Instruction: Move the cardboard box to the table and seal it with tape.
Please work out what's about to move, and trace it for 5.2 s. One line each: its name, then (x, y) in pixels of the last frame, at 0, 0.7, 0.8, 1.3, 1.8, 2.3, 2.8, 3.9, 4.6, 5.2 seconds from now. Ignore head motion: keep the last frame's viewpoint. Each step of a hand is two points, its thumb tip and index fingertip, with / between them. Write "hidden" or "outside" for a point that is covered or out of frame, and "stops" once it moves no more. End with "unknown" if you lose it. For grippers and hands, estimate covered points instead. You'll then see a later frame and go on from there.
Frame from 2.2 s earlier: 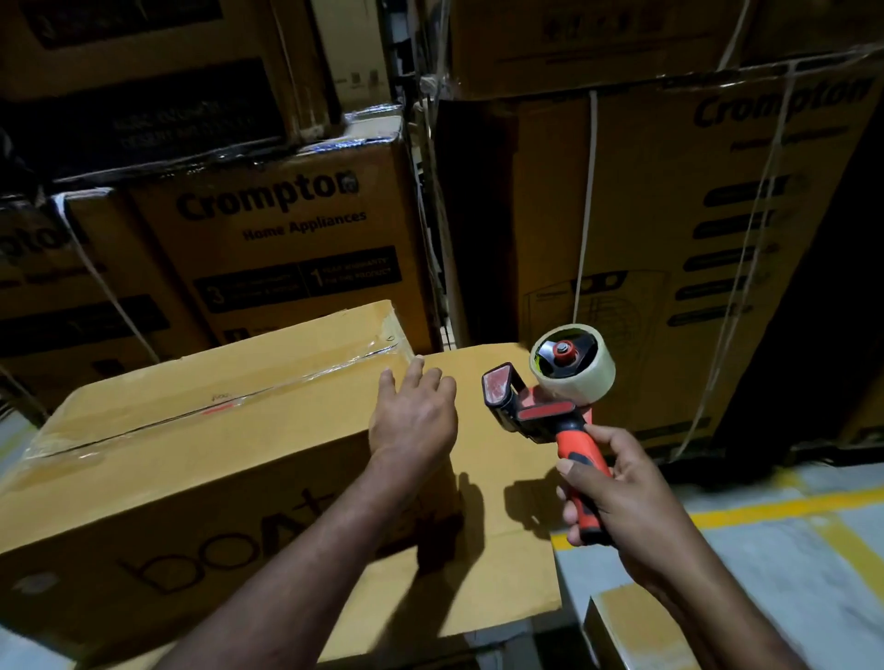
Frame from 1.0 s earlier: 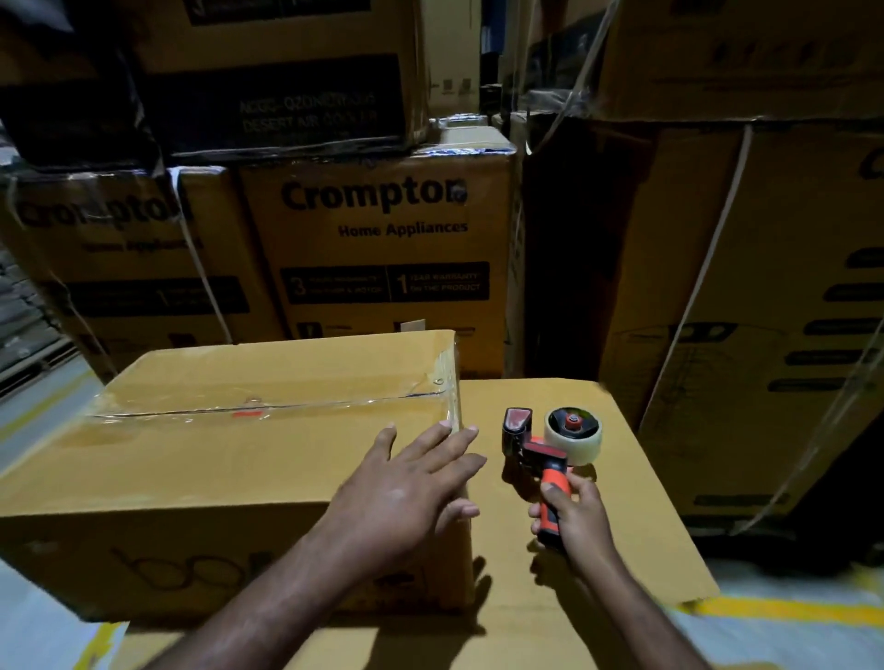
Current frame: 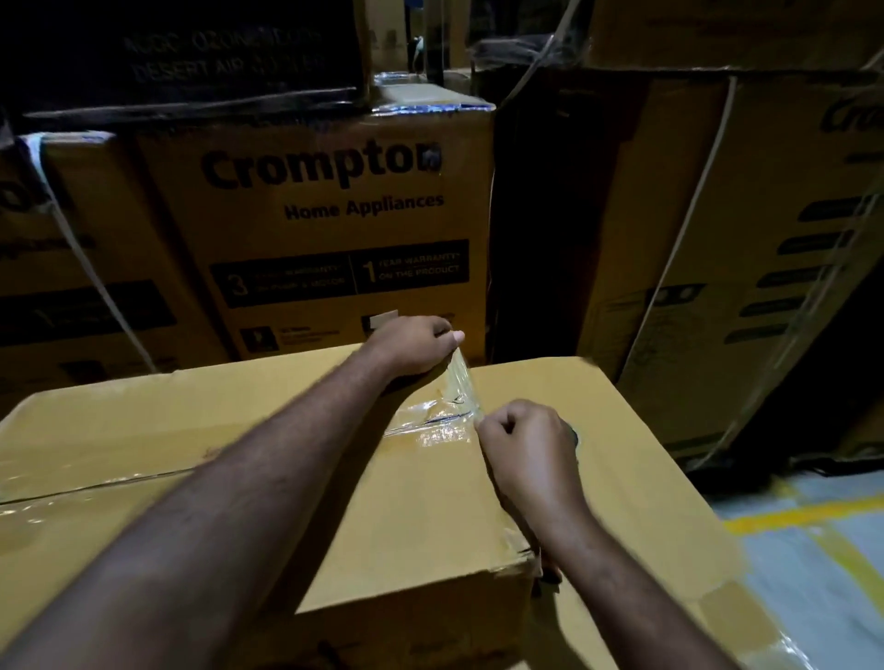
left hand: (461, 329)/(447, 323) (459, 326)/(459, 327) (459, 326)/(455, 325) (456, 327)/(454, 326) (463, 368)/(477, 344) (450, 465)/(435, 429) (87, 502)/(89, 499) outside outside outside
right hand: (490, 419)/(487, 444) (462, 358)/(463, 374) (467, 378)/(468, 394) (518, 493)/(528, 536) (534, 516)/(535, 554) (542, 523)/(539, 546) (533, 538)/(543, 558) outside outside outside

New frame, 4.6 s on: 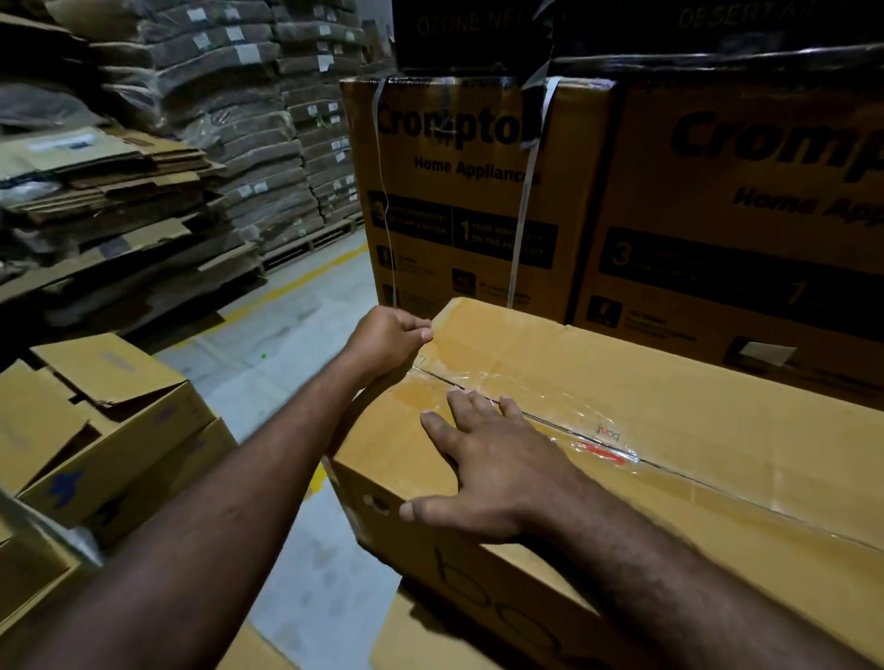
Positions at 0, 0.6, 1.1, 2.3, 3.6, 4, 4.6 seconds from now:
boAt cardboard box: (622, 490) (622, 490) (622, 490) (574, 595) outside hidden hidden
left hand: (428, 332)/(431, 328) (318, 427)/(341, 411) (317, 413)/(318, 390) outside/(470, 623) unknown
right hand: (406, 505)/(422, 402) (396, 505)/(420, 404) (710, 460)/(733, 391) outside unknown

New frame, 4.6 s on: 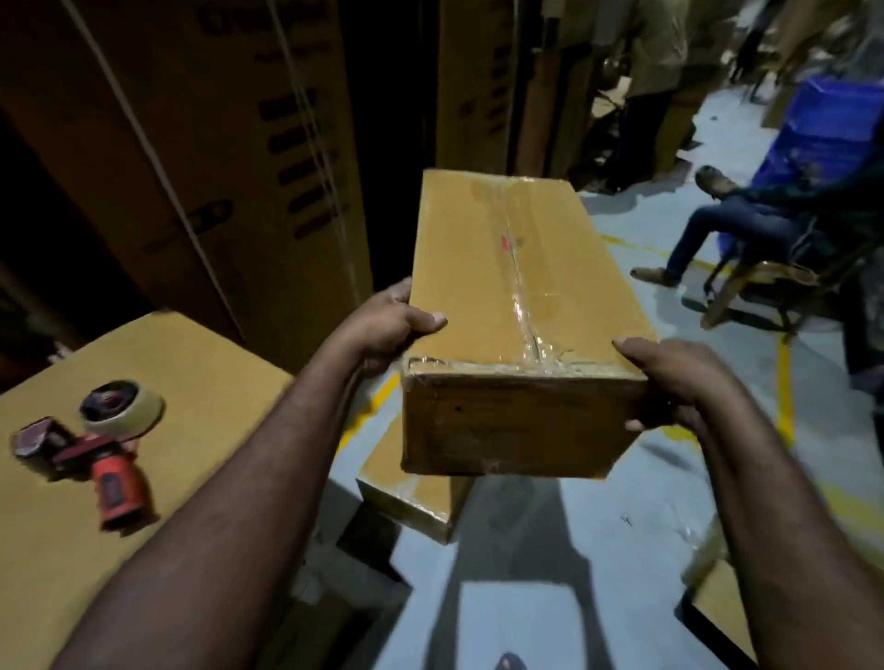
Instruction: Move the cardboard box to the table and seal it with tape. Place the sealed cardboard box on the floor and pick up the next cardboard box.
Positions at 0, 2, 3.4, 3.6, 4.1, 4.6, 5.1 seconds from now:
boAt cardboard box: (514, 318) (551, 457) hidden hidden hidden hidden hidden
left hand: (440, 330)/(447, 295) (524, 475)/(522, 475) outside outside outside outside unknown
right hand: (609, 340)/(630, 359) (562, 507)/(569, 519) outside outside outside outside unknown

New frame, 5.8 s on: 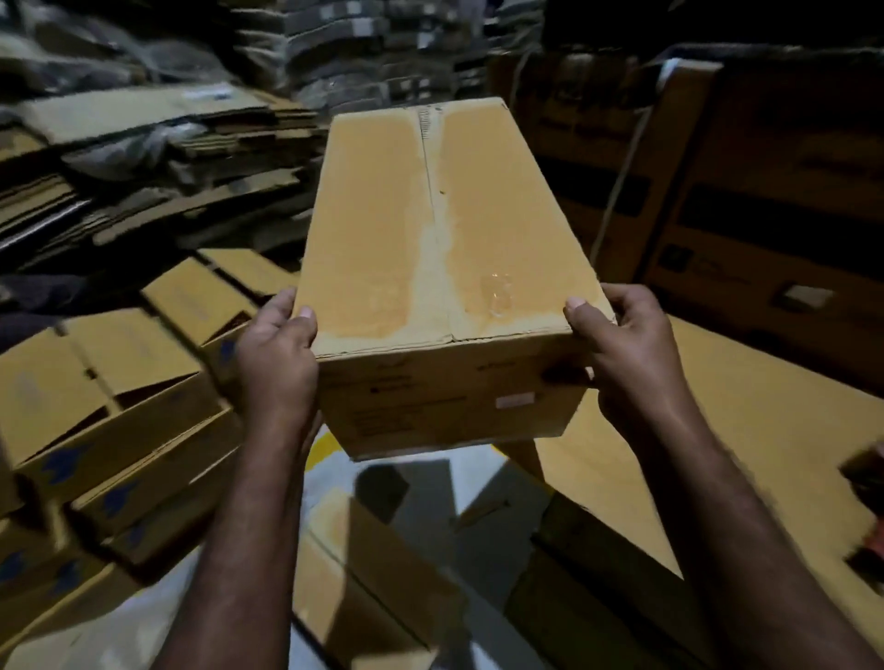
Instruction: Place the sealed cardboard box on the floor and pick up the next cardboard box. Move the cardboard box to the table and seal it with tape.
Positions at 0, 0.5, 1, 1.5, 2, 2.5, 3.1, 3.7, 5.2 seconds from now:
red tape dispenser: (869, 497) (869, 497) (869, 497) outside outside outside outside outside (841, 108)
plain cardboard box with faded seam: (449, 276) (754, 354) (777, 373) (779, 371) (717, 382) (696, 393) (697, 414) stops
left hand: (307, 318)/(303, 294) (618, 328)/(615, 307) (742, 382)/(732, 339) (825, 452)/(787, 359) outside/(877, 294) (824, 374)/(815, 352) (825, 190)/(824, 245) (806, 259)/(816, 261) (738, 196)/(738, 200)
right hand: (574, 294)/(587, 284) outside outside (881, 517)/outside outside outside (876, 319)/outside (870, 335)/outside (786, 253)/(821, 243)

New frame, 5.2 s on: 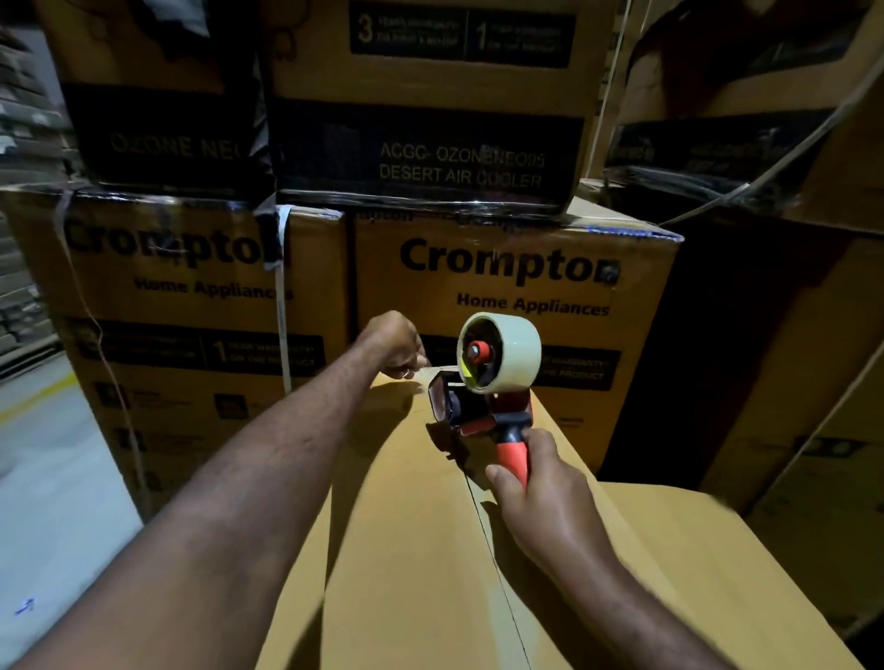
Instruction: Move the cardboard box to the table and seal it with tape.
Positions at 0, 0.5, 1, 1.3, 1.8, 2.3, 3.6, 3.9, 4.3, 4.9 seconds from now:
red tape dispenser: (492, 394) (469, 391) (477, 394) (473, 396) (471, 398) (459, 407) (504, 503) (515, 504) (569, 625) (563, 653)
left hand: (415, 351)/(417, 355) (424, 345)/(427, 345) (438, 356)/(442, 357) (431, 360)/(433, 362) (439, 360)/(429, 378) (431, 375)/(423, 376) (488, 623)/(469, 543) outside outside outside
right hand: (491, 457)/(516, 430) (470, 448)/(493, 425) (476, 456)/(502, 424) (470, 459)/(496, 426) (471, 457)/(495, 429) (463, 468)/(480, 442) (511, 587)/(541, 554) (527, 597)/(542, 544) outside outside

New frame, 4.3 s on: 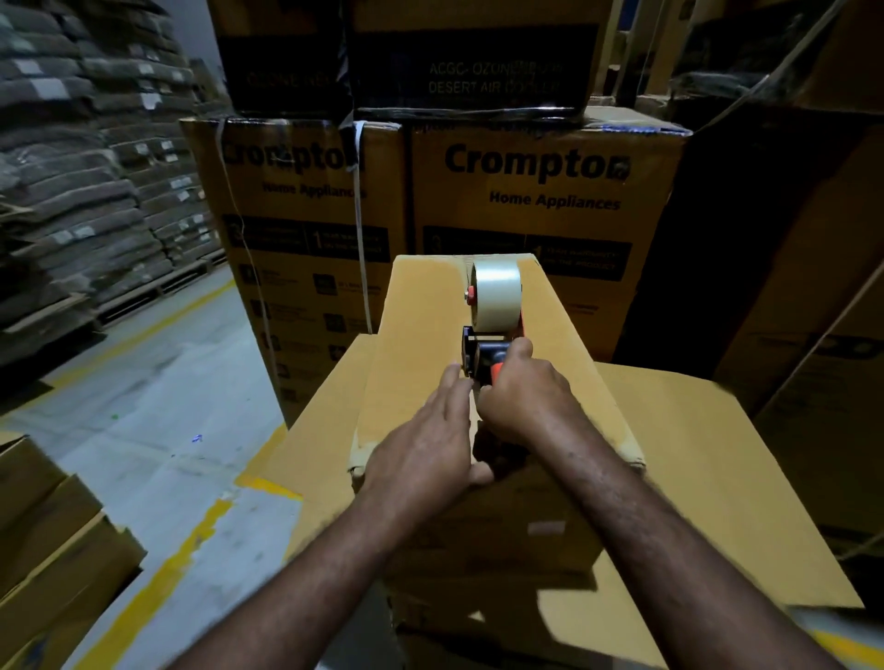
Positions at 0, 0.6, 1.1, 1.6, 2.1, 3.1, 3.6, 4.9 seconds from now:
red tape dispenser: (493, 329) (486, 339) (479, 379) (493, 408) (491, 460) (526, 575) (542, 608) (512, 573)
left hand: (498, 467)/(473, 370) (470, 475)/(452, 410) (471, 469)/(447, 405) (483, 466)/(445, 387) (459, 502)/(497, 409) (457, 504)/(508, 469) (463, 495)/(519, 450) (484, 491)/(507, 482)
right hand: (489, 383)/(511, 361) (483, 401)/(505, 366) (480, 445)/(506, 407) (492, 477)/(530, 432) (477, 548)/(524, 497) outside outside (468, 661)/(519, 647)

